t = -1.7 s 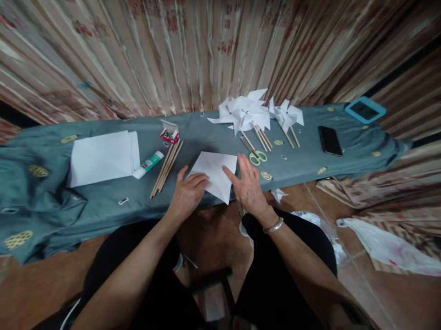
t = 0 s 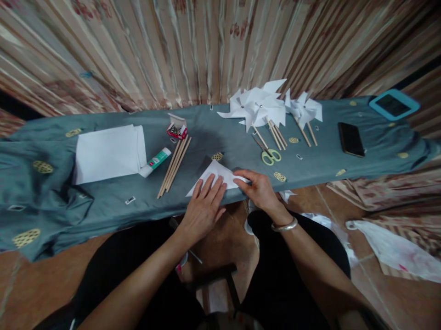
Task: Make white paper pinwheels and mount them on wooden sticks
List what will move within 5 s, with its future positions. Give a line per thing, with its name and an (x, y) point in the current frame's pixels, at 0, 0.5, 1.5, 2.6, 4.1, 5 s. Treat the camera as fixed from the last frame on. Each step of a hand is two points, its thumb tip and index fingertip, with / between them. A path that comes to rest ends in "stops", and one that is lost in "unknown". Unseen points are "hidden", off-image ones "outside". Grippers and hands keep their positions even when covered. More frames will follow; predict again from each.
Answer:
left hand: (222, 207)/(226, 185) (224, 208)/(226, 185) (224, 207)/(224, 183) (200, 209)/(199, 186) (197, 187)/(194, 174) (209, 189)/(206, 184)
right hand: (235, 180)/(231, 175) (235, 180)/(231, 176) (233, 180)/(230, 175) (247, 182)/(247, 168) (236, 182)/(236, 181) (239, 177)/(236, 175)

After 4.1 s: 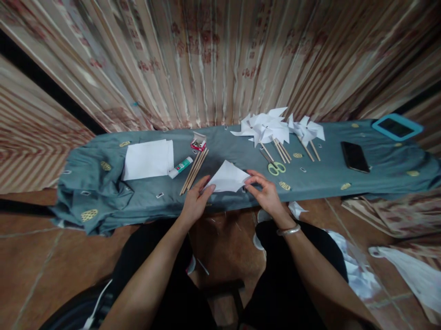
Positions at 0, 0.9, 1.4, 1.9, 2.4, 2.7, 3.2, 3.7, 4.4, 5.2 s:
white square paper sheet: (227, 178) (229, 176) (230, 178) (227, 168) (222, 167) (211, 144) (202, 146) (217, 163) (212, 158) (215, 155)
green-handled scissors: (272, 164) (272, 164) (272, 164) (270, 164) (259, 173) (253, 166) (237, 181) (243, 186) (243, 187) (237, 190)
left hand: (214, 186)/(211, 177) (224, 187)/(221, 185) (221, 182)/(217, 177) (218, 174)/(214, 168) (211, 172)/(205, 165) (202, 153)/(194, 147) (193, 154)/(189, 150) (207, 163)/(204, 158) (201, 161)/(197, 156) (204, 161)/(202, 156)
right hand: (245, 185)/(245, 184) (248, 180)/(246, 179) (247, 180)/(243, 173) (274, 168)/(274, 165) (263, 179)/(263, 173) (255, 172)/(253, 168) (235, 191)/(228, 182) (243, 190)/(236, 192) (242, 190)/(234, 193) (235, 195)/(228, 194)

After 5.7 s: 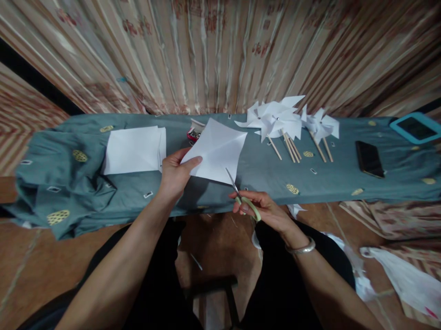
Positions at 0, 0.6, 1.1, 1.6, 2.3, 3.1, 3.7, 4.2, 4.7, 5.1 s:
white square paper sheet: (217, 152) (217, 152) (220, 154) (224, 161) (225, 161) (226, 162) (222, 158) (230, 189) (246, 172) (235, 164)
green-handled scissors: (239, 195) (239, 195) (240, 195) (240, 195) (240, 195) (241, 196) (240, 197) (283, 175) (282, 170) (270, 167)
left hand: (203, 157)/(199, 150) (202, 156)/(198, 149) (205, 160)/(202, 153) (208, 162)/(204, 155) (211, 165)/(206, 158) (211, 167)/(208, 160) (207, 164)/(203, 157) (219, 184)/(217, 175) (217, 164)/(219, 156) (241, 177)/(232, 161)
right hand: (238, 207)/(229, 199) (236, 209)/(229, 199) (235, 208)/(229, 197) (236, 208)/(229, 197) (236, 207)/(234, 201) (235, 208)/(235, 204) (237, 211)/(234, 205) (264, 189)/(269, 169) (263, 179)/(269, 168) (252, 172)/(259, 163)

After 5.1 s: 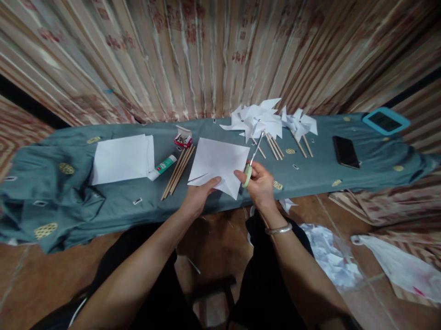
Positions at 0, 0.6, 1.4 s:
white square paper sheet: (218, 166) (188, 145) (194, 148)
green-handled scissors: (250, 166) (223, 199) (217, 200)
left hand: (224, 177)/(216, 164) (194, 157)/(189, 155) (201, 161)/(197, 158)
right hand: (234, 172)/(242, 163) (215, 212)/(215, 207) (210, 210)/(210, 210)

